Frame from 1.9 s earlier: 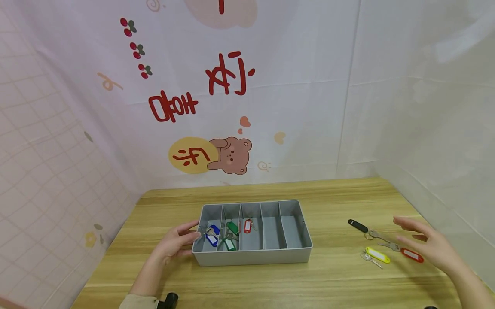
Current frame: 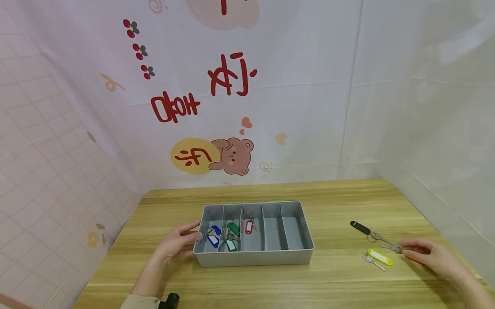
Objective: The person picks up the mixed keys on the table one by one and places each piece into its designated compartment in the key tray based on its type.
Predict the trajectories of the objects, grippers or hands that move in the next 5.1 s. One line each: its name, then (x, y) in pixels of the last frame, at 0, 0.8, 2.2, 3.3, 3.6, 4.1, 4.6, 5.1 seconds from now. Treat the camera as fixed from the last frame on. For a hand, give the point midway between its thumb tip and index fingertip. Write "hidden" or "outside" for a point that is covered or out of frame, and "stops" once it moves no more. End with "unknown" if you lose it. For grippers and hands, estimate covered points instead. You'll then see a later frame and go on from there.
key with red tag: (403, 251) (403, 251) (406, 249) (385, 239) (380, 238) (369, 233) (361, 231) (352, 229)
right hand: (405, 252) (407, 253) (408, 245) (392, 233) (386, 231) (375, 227) (367, 224) (357, 222)

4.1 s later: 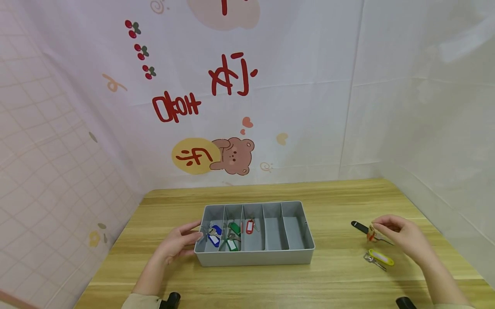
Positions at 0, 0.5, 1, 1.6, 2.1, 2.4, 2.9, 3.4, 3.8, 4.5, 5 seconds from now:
key with red tag: (370, 233) (362, 231) (353, 228) (340, 223) (327, 220) (318, 218) (306, 213) (294, 210) (283, 213) (268, 218) (261, 221)
right hand: (376, 226) (368, 224) (358, 221) (344, 216) (331, 214) (322, 211) (307, 206) (292, 203) (280, 206) (267, 210) (261, 214)

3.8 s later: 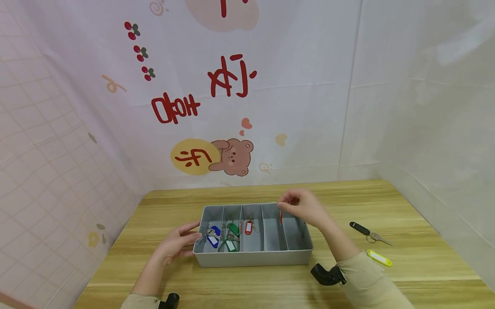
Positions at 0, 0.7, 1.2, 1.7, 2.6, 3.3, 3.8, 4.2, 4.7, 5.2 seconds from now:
key with red tag: (282, 215) (267, 219) (260, 222) (256, 226) (255, 238) stops
right hand: (279, 207) (266, 211) (260, 215) (256, 218) (258, 217) (265, 216) (273, 215) (281, 217) (293, 219) (308, 219)

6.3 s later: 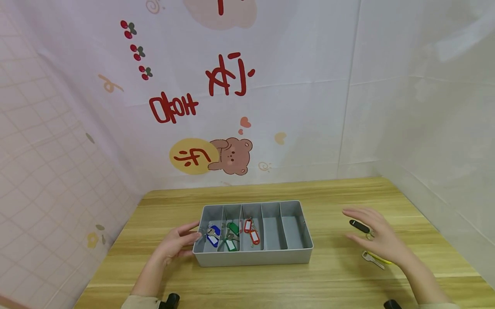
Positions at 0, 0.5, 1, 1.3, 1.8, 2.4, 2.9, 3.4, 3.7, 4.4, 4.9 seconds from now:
key with yellow tag: (375, 258) (375, 258) (375, 258) (375, 258) (375, 258) (375, 258) (375, 258) (377, 259) (378, 259) (381, 256) (374, 247)
right hand: (348, 227) (359, 234) (366, 238) (368, 240) (369, 245) (369, 249) (368, 251) (369, 252) (371, 252) (376, 247) (374, 238)

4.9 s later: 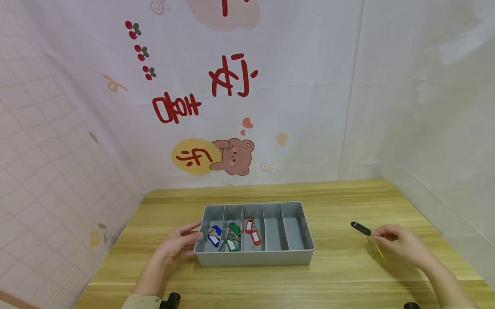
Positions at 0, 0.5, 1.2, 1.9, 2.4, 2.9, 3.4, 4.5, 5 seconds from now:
key with yellow tag: (376, 249) (366, 239) (355, 234) (341, 226) (332, 221) (317, 217) (305, 215) (280, 214) (276, 219)
right hand: (376, 240) (370, 231) (359, 226) (346, 219) (336, 214) (321, 210) (307, 208) (280, 207) (278, 210)

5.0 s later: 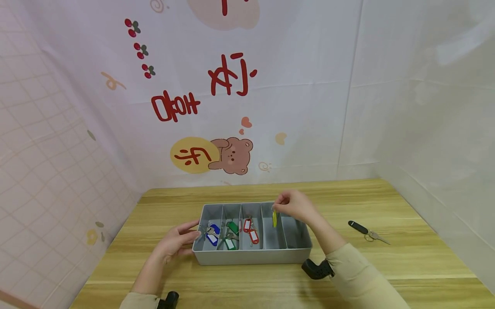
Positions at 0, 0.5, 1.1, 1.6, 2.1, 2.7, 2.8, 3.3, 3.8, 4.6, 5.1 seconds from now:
right hand: (276, 209) (275, 211) (276, 209) (278, 212) (285, 214) (294, 213) (296, 213) (310, 213) (323, 216) (338, 219) (348, 219)

